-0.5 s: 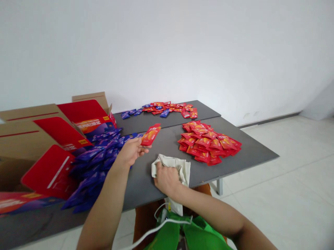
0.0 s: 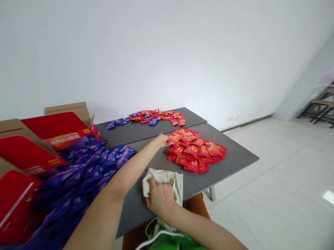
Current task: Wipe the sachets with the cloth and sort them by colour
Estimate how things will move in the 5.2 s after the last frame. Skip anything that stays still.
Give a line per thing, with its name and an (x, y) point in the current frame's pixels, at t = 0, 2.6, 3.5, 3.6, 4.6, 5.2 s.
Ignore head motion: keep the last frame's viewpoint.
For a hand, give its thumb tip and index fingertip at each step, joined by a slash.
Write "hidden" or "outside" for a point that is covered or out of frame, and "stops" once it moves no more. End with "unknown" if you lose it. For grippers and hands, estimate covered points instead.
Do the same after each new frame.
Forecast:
white cloth: (166, 183) (162, 203) (158, 201) (158, 187) (145, 209) (145, 226)
blue sachet: hidden hidden (159, 175) (148, 197) (146, 177) (145, 185)
right hand: (148, 196)/(151, 186) (156, 174)/(159, 174) (144, 194)/(144, 183) (149, 177)/(150, 169) (133, 203)/(138, 193) (128, 204)/(131, 193)

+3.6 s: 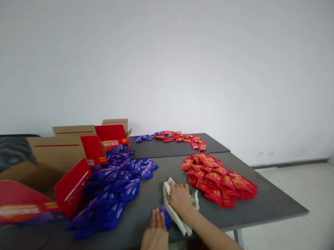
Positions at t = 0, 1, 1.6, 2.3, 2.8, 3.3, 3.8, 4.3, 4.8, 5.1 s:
white cloth: (176, 207) (165, 224) (162, 245) (172, 206) (173, 215) (171, 213) (177, 213) (178, 216) (178, 219) (178, 220)
blue sachet: (165, 216) (167, 192) (165, 199) (157, 209) (121, 151) hidden hidden hidden hidden hidden
red sachet: hidden hidden hidden hidden hidden hidden hidden (201, 145) (176, 145) (169, 143)
red sachet: hidden hidden hidden hidden hidden hidden hidden hidden (182, 146) (174, 147)
left hand: (160, 230)/(162, 213) (153, 205)/(155, 203) (152, 209)/(155, 209) (152, 208)/(153, 206) (117, 157)/(117, 154) (126, 162)/(128, 163) (169, 148)/(173, 148) (203, 144)/(201, 141) (184, 149)/(184, 146) (168, 147)/(169, 141)
right hand: (169, 194)/(170, 185) (155, 212)/(160, 206) (150, 213)/(153, 204) (167, 186)/(172, 184) (166, 192)/(171, 189) (163, 198)/(166, 195) (186, 211)/(188, 211) unknown

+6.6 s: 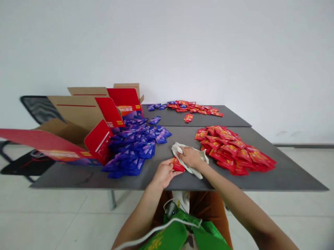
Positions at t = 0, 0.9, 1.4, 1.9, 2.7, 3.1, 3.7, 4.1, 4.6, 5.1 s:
white cloth: (189, 158) (190, 158) (177, 160) (180, 156) (191, 178) (192, 179) (194, 179) (194, 180) (199, 180) (196, 176)
red sachet: (178, 165) (171, 152) (163, 161) (165, 160) (169, 151) (171, 145) (186, 129) (232, 132) hidden hidden
left hand: (176, 166)/(179, 160) (161, 161)/(164, 156) (160, 178)/(167, 172) (160, 180)/(167, 173) (169, 162)/(166, 151) (174, 154)/(180, 150) (185, 124)/(183, 122) (226, 131)/(224, 129) (199, 116)/(191, 114) unknown
right hand: (177, 153)/(178, 152) (184, 144)/(187, 147) (173, 149)/(171, 147) (176, 148)/(172, 147) (189, 161)/(186, 163) (188, 168)/(184, 165) (191, 171)/(186, 168) (189, 172)/(186, 169) (192, 172)/(188, 170) (193, 169)/(188, 167)

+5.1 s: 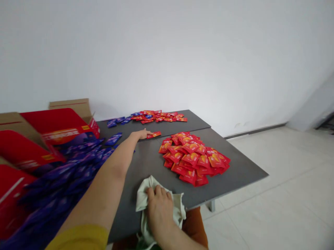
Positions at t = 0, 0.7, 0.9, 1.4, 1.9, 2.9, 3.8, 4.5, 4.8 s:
white cloth: (157, 203) (147, 197) (145, 194) (139, 195) (143, 198) (137, 213) (137, 194) (151, 176) (162, 187)
red sachet: hidden (118, 203) (122, 209) (118, 208) (120, 209) (116, 199) (120, 223) (120, 223) (129, 205)
right hand: (153, 196)/(148, 194) (143, 191)/(138, 180) (134, 190)/(138, 181) (128, 195)/(130, 186) (128, 197)/(129, 186) (127, 219)/(115, 217) (129, 195)/(124, 190) (144, 178)/(139, 172) (157, 185)/(151, 179)

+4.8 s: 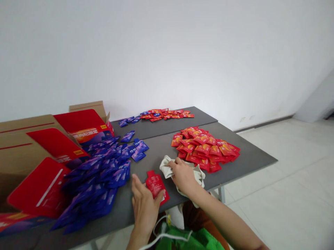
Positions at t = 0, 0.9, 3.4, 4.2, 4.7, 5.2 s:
white cloth: (180, 175) (181, 180) (180, 178) (180, 173) (160, 189) (160, 179)
red sachet: (162, 182) (182, 138) (201, 142) stops
red sachet: hidden hidden (161, 126) (156, 123) (155, 173) (150, 191)
right hand: (175, 173)/(169, 168) (174, 177)/(171, 175) (176, 178)/(169, 174) (180, 180)/(169, 171) (158, 189)/(148, 178) (151, 180)/(148, 173)

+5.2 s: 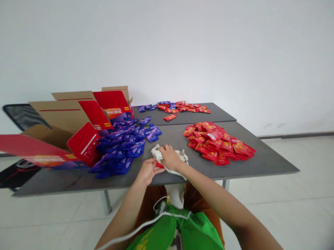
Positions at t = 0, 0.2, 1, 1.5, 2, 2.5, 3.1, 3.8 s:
white cloth: (169, 158) (169, 157) (174, 151) (180, 150) (183, 150) (184, 155) (174, 159) (164, 146)
red sachet: (159, 165) (159, 165) (159, 156) (145, 155) (146, 150) (160, 152) (160, 145) hidden
left hand: (159, 161)/(162, 158) (159, 163)/(162, 159) (162, 166)/(165, 162) (169, 156)/(160, 150) (150, 157)/(146, 153) (153, 152)/(159, 146) (163, 162)/(160, 159) (161, 159)/(167, 157)
right hand: (162, 157)/(159, 151) (163, 159)/(160, 153) (166, 152)/(164, 146) (178, 141)/(174, 133) (182, 140)/(175, 134) (183, 148)/(177, 141) (168, 158)/(161, 153) (160, 147)/(153, 143)

